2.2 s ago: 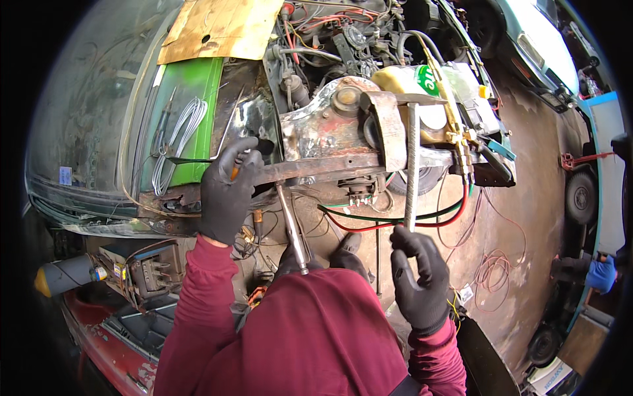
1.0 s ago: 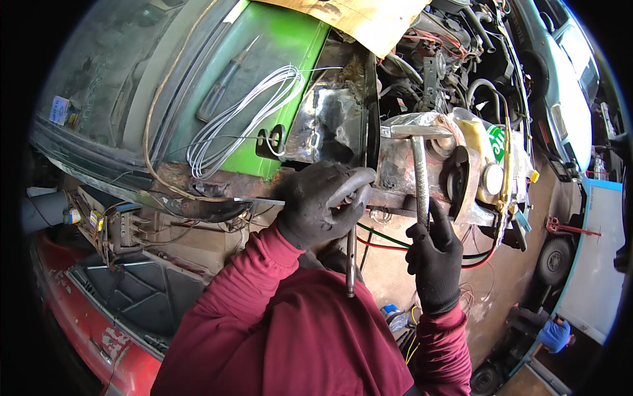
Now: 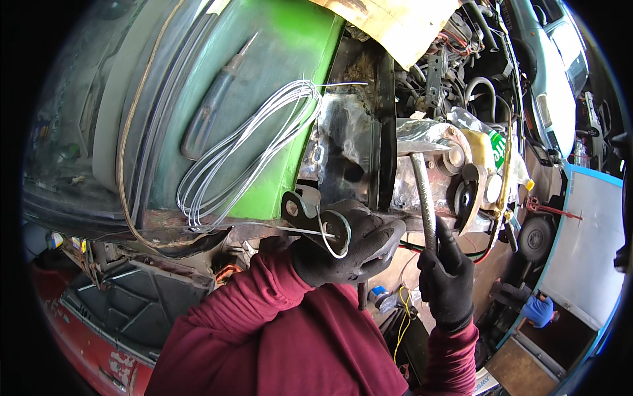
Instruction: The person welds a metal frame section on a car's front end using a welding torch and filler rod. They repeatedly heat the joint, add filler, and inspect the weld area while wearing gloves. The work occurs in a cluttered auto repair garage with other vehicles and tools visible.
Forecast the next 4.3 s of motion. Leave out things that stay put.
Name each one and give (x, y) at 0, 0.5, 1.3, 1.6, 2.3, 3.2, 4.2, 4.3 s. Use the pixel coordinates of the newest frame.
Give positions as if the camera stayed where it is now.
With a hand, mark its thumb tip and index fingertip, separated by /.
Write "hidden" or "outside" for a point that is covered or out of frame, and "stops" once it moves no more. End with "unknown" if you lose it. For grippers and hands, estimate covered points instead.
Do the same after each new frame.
hammer with ribbed steel handle: (425, 198) (422, 186) (434, 186) (423, 186) (426, 194) (425, 192) (437, 201) (438, 199)
left hand: (383, 247)/(401, 227) (384, 252)/(405, 227) (381, 259)/(405, 225) (384, 261)/(401, 229) (384, 259)/(410, 223) (385, 248)/(406, 221) (404, 281)/(418, 239) (404, 280)/(417, 238)
right hand: (428, 253)/(438, 220) (423, 242)/(432, 208) (430, 248)/(444, 217) (423, 252)/(434, 219) (427, 263)/(439, 221) (426, 256)/(438, 216) (431, 253)/(433, 249) (432, 253)/(435, 249)

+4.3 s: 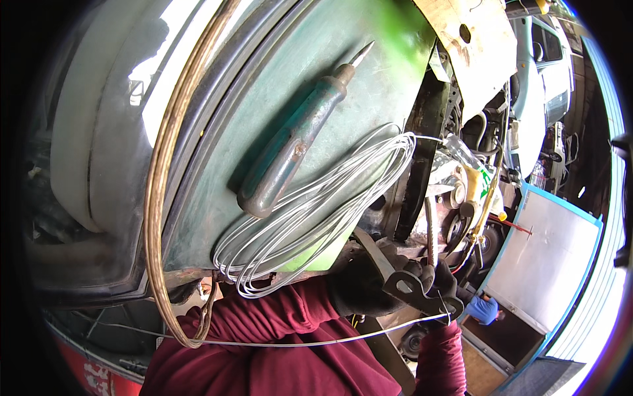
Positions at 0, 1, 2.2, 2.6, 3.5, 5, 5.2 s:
hammer with ribbed steel handle: (432, 224) (437, 245) (441, 274) stops
brass welding torch: (491, 196) (491, 196) (482, 206) (478, 197) (475, 319) (291, 369) (287, 364)
orange lighter: hidden hidden hidden hidden (305, 324) (198, 323) (211, 319)
left hand: (415, 302)/(429, 268) (406, 285)/(418, 269) (251, 280)/(254, 279) (236, 291)/(233, 290) (297, 333)/(300, 309) (178, 315)/(195, 312) (194, 310)/(211, 310)
right hand: (421, 270)/(422, 265) (423, 285)/(427, 275) (461, 230)/(483, 219) (461, 219)/(483, 207) (438, 346)/(451, 330) (346, 373)/(336, 363) (337, 367)/(327, 360)

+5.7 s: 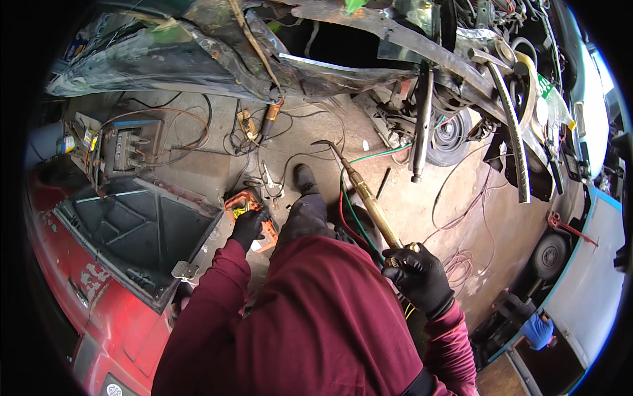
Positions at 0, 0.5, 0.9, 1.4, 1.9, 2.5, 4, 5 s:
brass welding torch: (366, 196) (399, 192) (406, 187) (312, 205) (307, 205) (289, 215) (434, 190) (424, 249)
orange lighter: hidden hidden hidden hidden hidden hidden (315, 177) (311, 152)
left hand: (265, 213)/(264, 219) (291, 220)/(286, 223) (325, 270)/(325, 270) (331, 254)/(329, 247) (321, 211)/(332, 205) (302, 220)/(315, 216) (311, 148)/(319, 150) (300, 117)/(323, 152)
right hand: (384, 274)/(387, 254) (414, 254)/(417, 238) (434, 235)/(430, 220) (358, 239)/(349, 232) (342, 240)/(334, 227) (325, 242)/(317, 231) (450, 241)/(449, 225) (431, 346)/(436, 322)

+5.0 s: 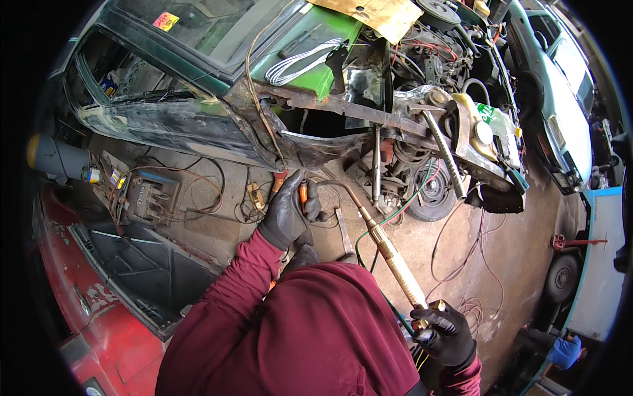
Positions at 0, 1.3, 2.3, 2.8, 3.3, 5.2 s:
brass welding torch: (389, 252) (413, 277) (418, 269) (438, 256) (439, 258) (541, 177)
orange lighter: (303, 193) (440, 299) (441, 306) hidden hidden hidden
left hand: (295, 170)/(310, 192) (413, 283)/(404, 294) (423, 299)/(416, 293) (425, 338)/(455, 323) (428, 339)/(457, 325) (326, 145)/(322, 141)
right hand: (413, 336)/(415, 317) (420, 340)/(427, 318) (444, 324)/(438, 311) (458, 321)/(451, 310) (459, 323)/(451, 311) (542, 244)/(527, 250)

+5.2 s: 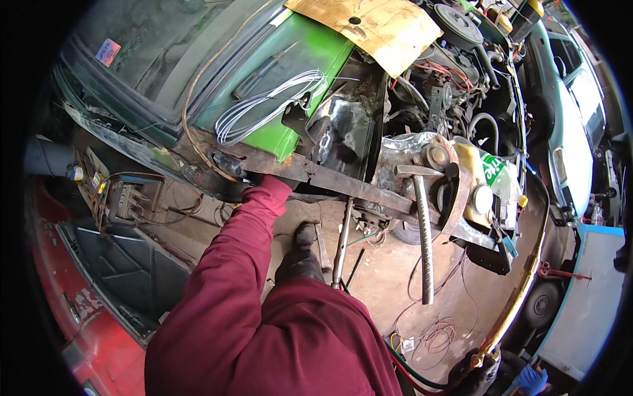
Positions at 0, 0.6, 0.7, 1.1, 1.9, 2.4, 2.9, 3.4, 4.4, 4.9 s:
brass welding torch: (529, 277) (532, 274) (529, 274) (524, 275) (492, 246) (462, 265) (467, 251) (495, 226) (513, 185) (524, 193)
long flat steel tool with ring end: hidden hidden hidden (320, 104) (266, 193) (236, 260) (330, 238) (389, 197) (391, 189) (395, 192)
left hand: (305, 166)/(302, 161) (307, 162)/(303, 158) (300, 160)/(298, 155) (291, 156)/(288, 151) (252, 215)/(246, 217) (240, 298)/(246, 301) (327, 275)/(325, 248) (387, 219)/(382, 202) (399, 207)/(387, 193) (396, 208)/(401, 209)
right hand: (499, 351)/(485, 347) (492, 345)/(487, 344) (493, 346)/(489, 343) (502, 345)/(482, 340) (493, 325)/(479, 312) (475, 322)/(476, 305) (483, 310)/(479, 294) (519, 292)/(505, 276) (548, 242)/(538, 220) (547, 274)/(538, 255)

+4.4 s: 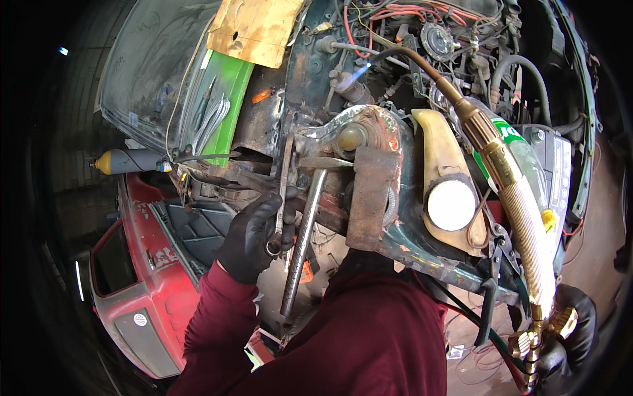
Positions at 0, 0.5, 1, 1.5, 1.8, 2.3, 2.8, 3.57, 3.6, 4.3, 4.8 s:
brass welding torch: (512, 188) (506, 215) (437, 248) (423, 186) (299, 120) (319, 28) (280, 28) (265, 52) (265, 52) (251, 57) (252, 59)
long flat steel tool with ring end: (283, 190) (289, 193) (318, 172) (313, 174) (307, 174) (305, 172) (321, 172) stops
left hand: (279, 210)/(293, 193) (284, 210)/(298, 211) (320, 189)/(329, 194) (309, 185)/(323, 190) (300, 182)/(315, 193) (299, 180)/(309, 199) (314, 189)/(321, 198) stops
right hand: (541, 349)/(558, 282) outside/(498, 366) outside outside outside/(152, 341) unknown

